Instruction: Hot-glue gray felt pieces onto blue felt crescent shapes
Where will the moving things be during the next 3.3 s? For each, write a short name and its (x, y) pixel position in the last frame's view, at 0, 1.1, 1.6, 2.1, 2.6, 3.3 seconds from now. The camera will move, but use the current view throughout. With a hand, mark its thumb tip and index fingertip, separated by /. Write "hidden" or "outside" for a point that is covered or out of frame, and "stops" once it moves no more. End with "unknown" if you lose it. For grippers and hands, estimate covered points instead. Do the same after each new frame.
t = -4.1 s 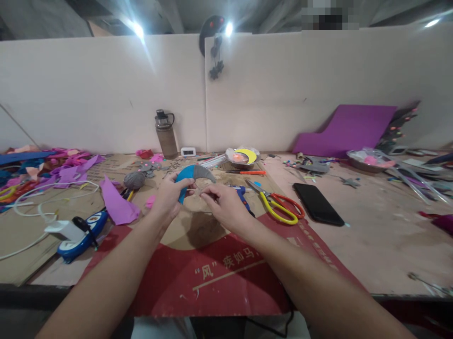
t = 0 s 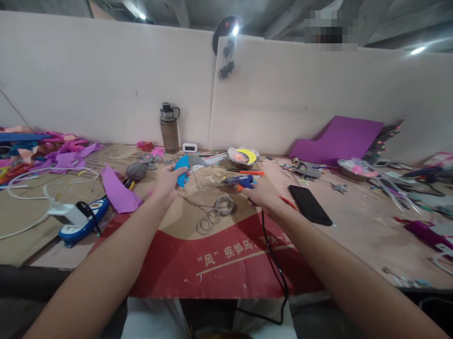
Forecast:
blue felt crescent partly wrapped in gray yarn: (186, 163) (189, 169) (191, 169) stops
blue hot glue gun: (243, 182) (219, 171) (219, 171) (222, 168) stops
left hand: (189, 167)/(184, 167) (193, 173)/(190, 172) (194, 173)/(190, 173) (197, 174)/(193, 174) stops
right hand: (241, 191)/(242, 193) (219, 183)/(215, 172) (219, 183)/(216, 172) (221, 181)/(218, 168) stops

